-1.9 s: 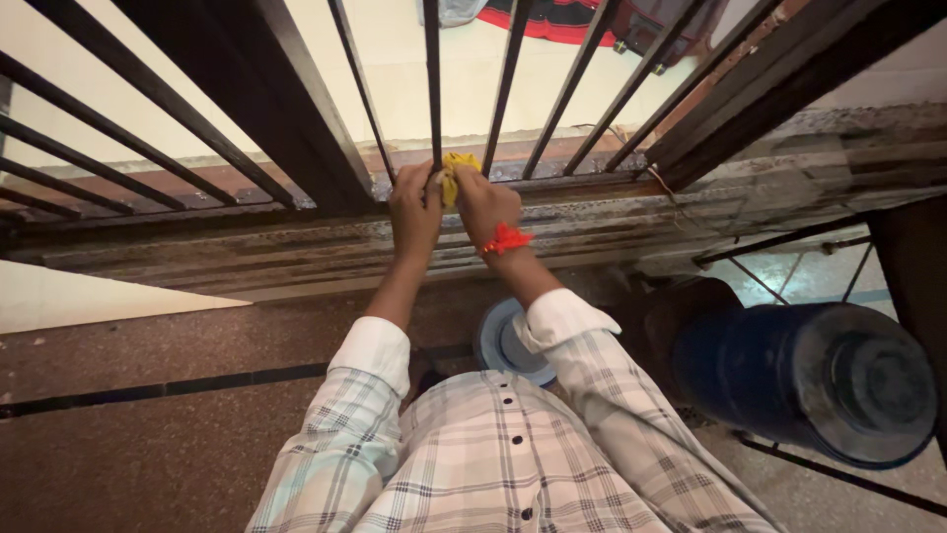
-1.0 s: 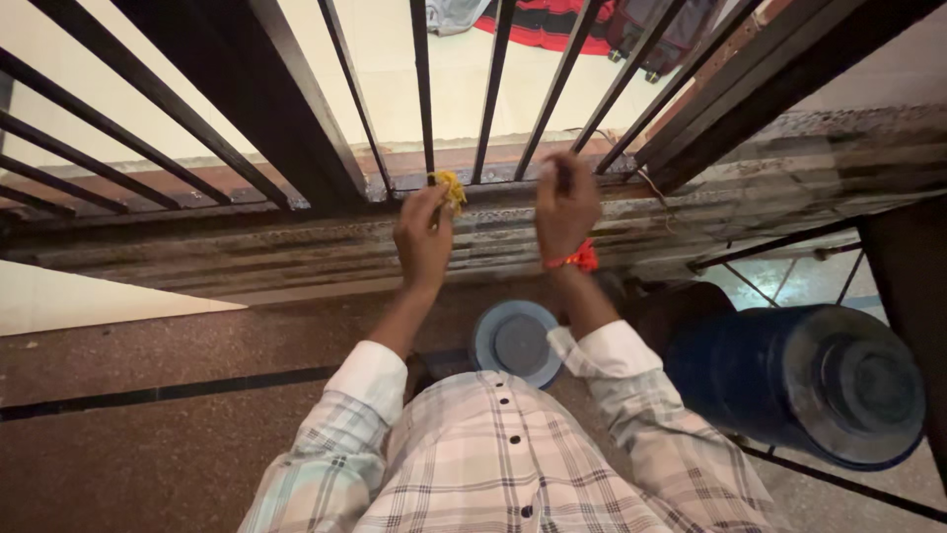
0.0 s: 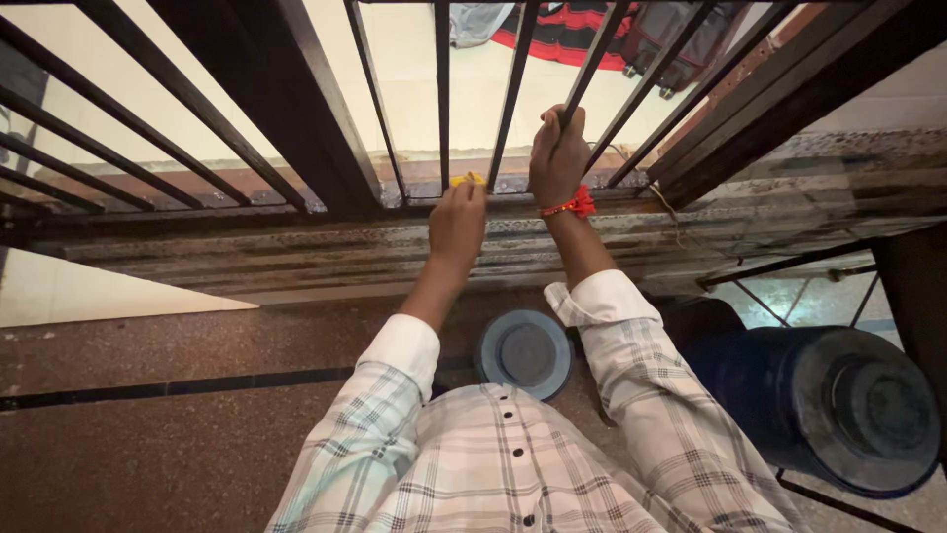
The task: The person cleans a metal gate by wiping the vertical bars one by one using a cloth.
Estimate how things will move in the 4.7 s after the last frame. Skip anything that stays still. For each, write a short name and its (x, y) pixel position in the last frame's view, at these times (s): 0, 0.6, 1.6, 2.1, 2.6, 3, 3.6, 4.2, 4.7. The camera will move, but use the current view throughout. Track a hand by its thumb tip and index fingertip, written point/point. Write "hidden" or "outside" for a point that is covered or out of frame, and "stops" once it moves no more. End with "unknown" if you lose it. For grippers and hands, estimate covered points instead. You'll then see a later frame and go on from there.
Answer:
yellow cloth: (466, 179) (473, 183) (470, 181) (471, 178) (473, 176) (469, 177) (470, 187) (482, 126) (478, 165)
left hand: (477, 201)/(478, 192) (476, 205)/(477, 200) (473, 202)/(475, 197) (474, 197)/(476, 192) (475, 194)/(477, 192) (471, 194)/(475, 188) (469, 201)/(473, 191) (478, 134)/(476, 121) (473, 170)/(471, 167)

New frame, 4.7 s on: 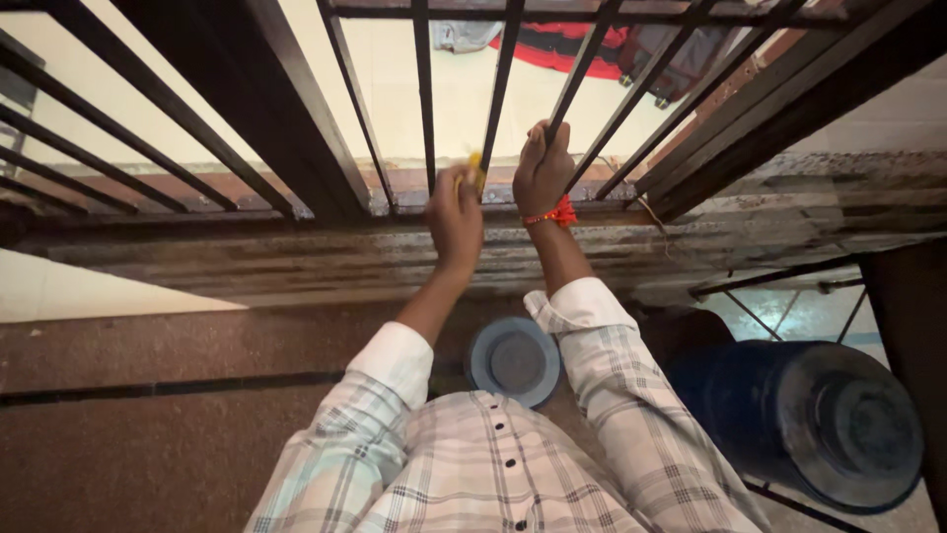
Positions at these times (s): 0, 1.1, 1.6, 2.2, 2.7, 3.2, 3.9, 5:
yellow cloth: (475, 167) (486, 150) (494, 122) (482, 183) (501, 94) (484, 184) (491, 126) (482, 180)
left hand: (470, 171)/(469, 168) (488, 168)/(477, 138) (501, 129)/(487, 95) (482, 189)/(476, 169) (501, 112)/(493, 74) (482, 188)/(485, 165) (491, 139)/(477, 122) (484, 192)/(476, 191)

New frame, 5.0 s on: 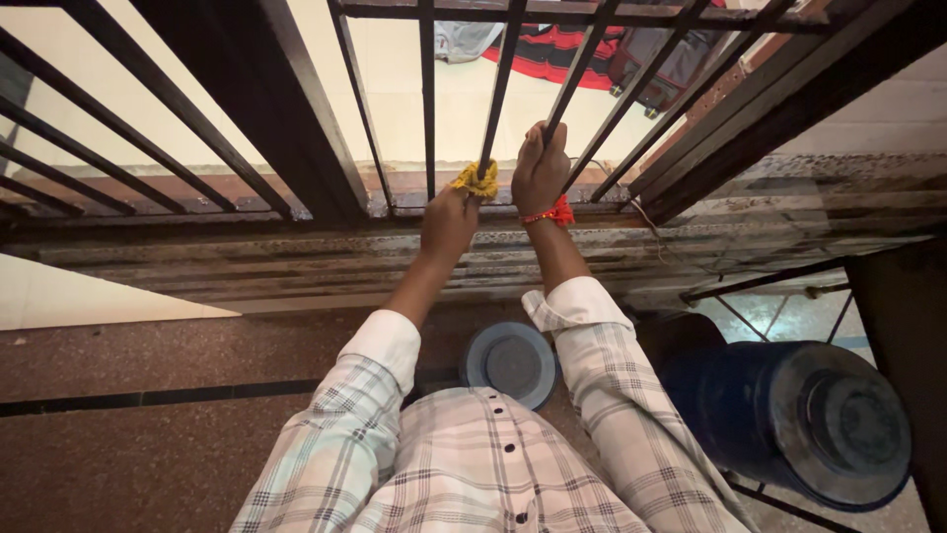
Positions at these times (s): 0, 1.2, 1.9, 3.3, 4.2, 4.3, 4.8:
yellow cloth: (476, 181) (511, 79) (488, 164) (481, 181) (475, 187) (486, 172) (503, 130)
left hand: (478, 193)/(471, 191) (513, 98)/(503, 78) (492, 165)/(483, 173) (479, 179)/(477, 179) (472, 190)/(467, 194) (478, 174)/(472, 173) (493, 129)/(491, 118)

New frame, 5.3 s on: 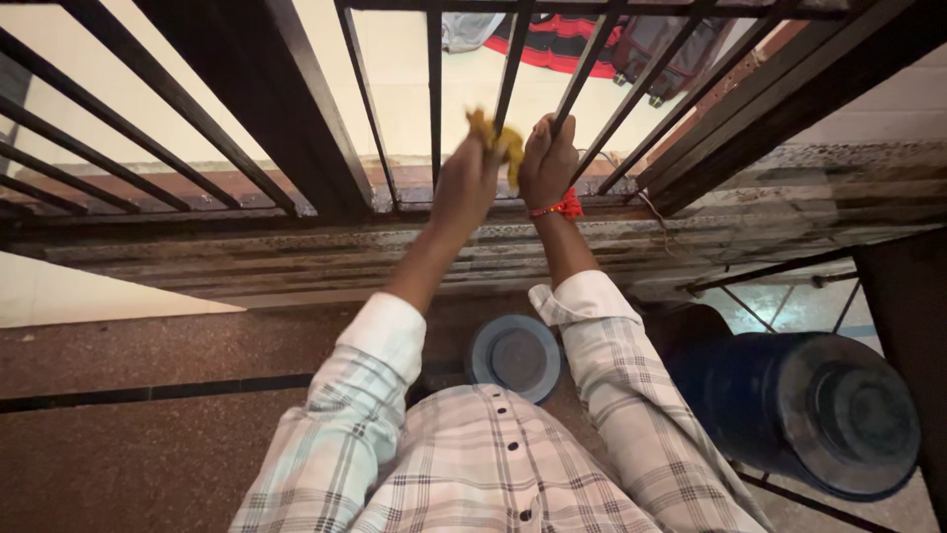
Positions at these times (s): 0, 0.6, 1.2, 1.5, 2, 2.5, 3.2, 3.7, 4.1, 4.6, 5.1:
yellow cloth: (499, 141) (492, 165) (512, 101) (516, 110) (493, 143) (509, 123) (512, 74) (489, 167) (503, 100) (486, 171) (507, 94)
left hand: (500, 143)/(487, 124) (494, 173)/(489, 172) (514, 101)/(510, 90) (512, 109)/(507, 100) (498, 152)/(488, 151) (502, 122)/(497, 115) (507, 78)/(509, 72) (488, 179)/(482, 175) (507, 108)/(499, 103) (486, 180)/(482, 167) (507, 102)/(497, 80)

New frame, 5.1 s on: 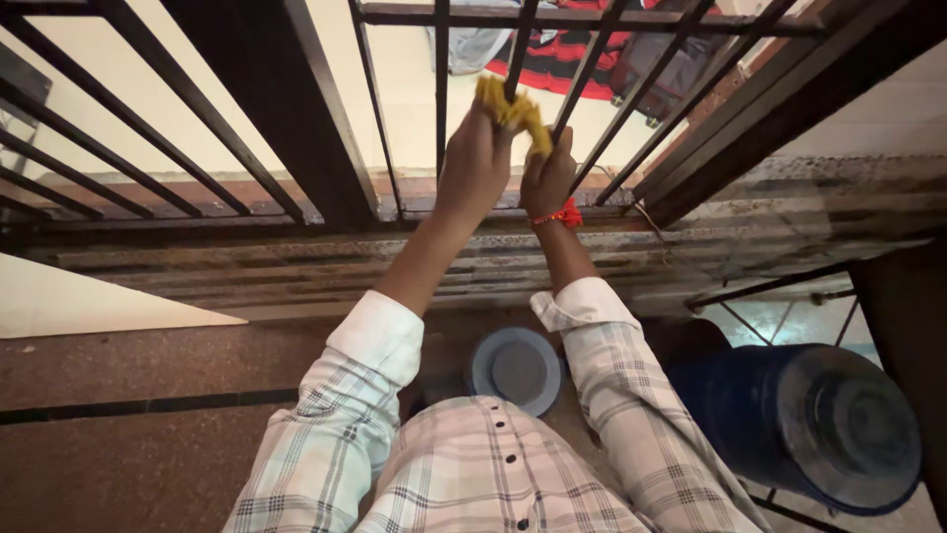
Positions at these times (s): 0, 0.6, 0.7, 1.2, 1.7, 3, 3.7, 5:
yellow cloth: (512, 111) (487, 189) (495, 184) (536, 71) (492, 193) (516, 113) (500, 177) (531, 92)
left hand: (511, 119)/(503, 98) (495, 207)/(479, 199) (489, 190)/(484, 188) (530, 79)/(519, 58) (488, 198)/(484, 193) (521, 119)/(511, 111) (500, 184)/(489, 181) (518, 106)/(513, 88)

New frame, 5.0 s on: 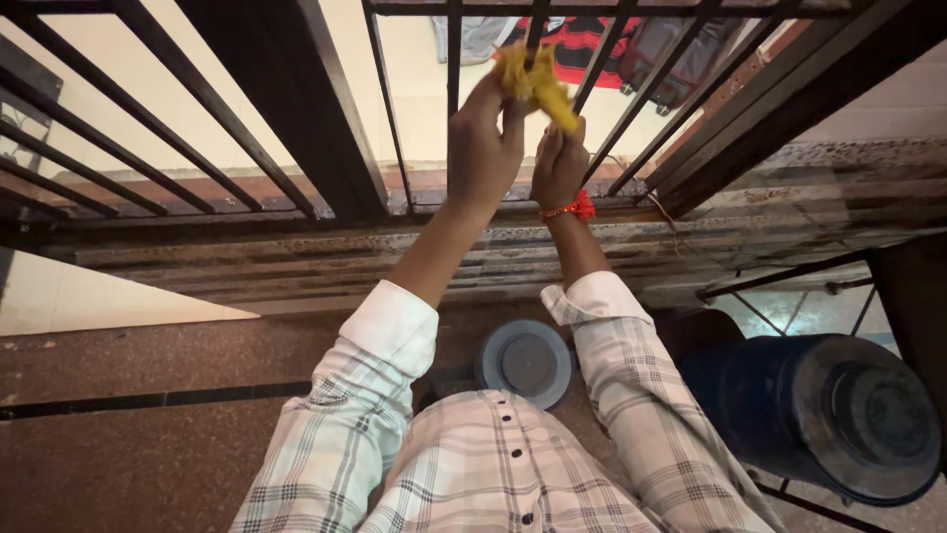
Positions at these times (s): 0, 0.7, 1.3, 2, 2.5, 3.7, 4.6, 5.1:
yellow cloth: (533, 81) (525, 107) (496, 192) (524, 122) (503, 152) (533, 78) (530, 83) (495, 176)
left hand: (519, 96)/(514, 78) (521, 106)/(516, 101) (487, 197)/(485, 194) (519, 127)/(508, 104) (511, 159)/(497, 158) (536, 84)/(529, 71) (527, 96)/(517, 68) (496, 176)/(488, 177)

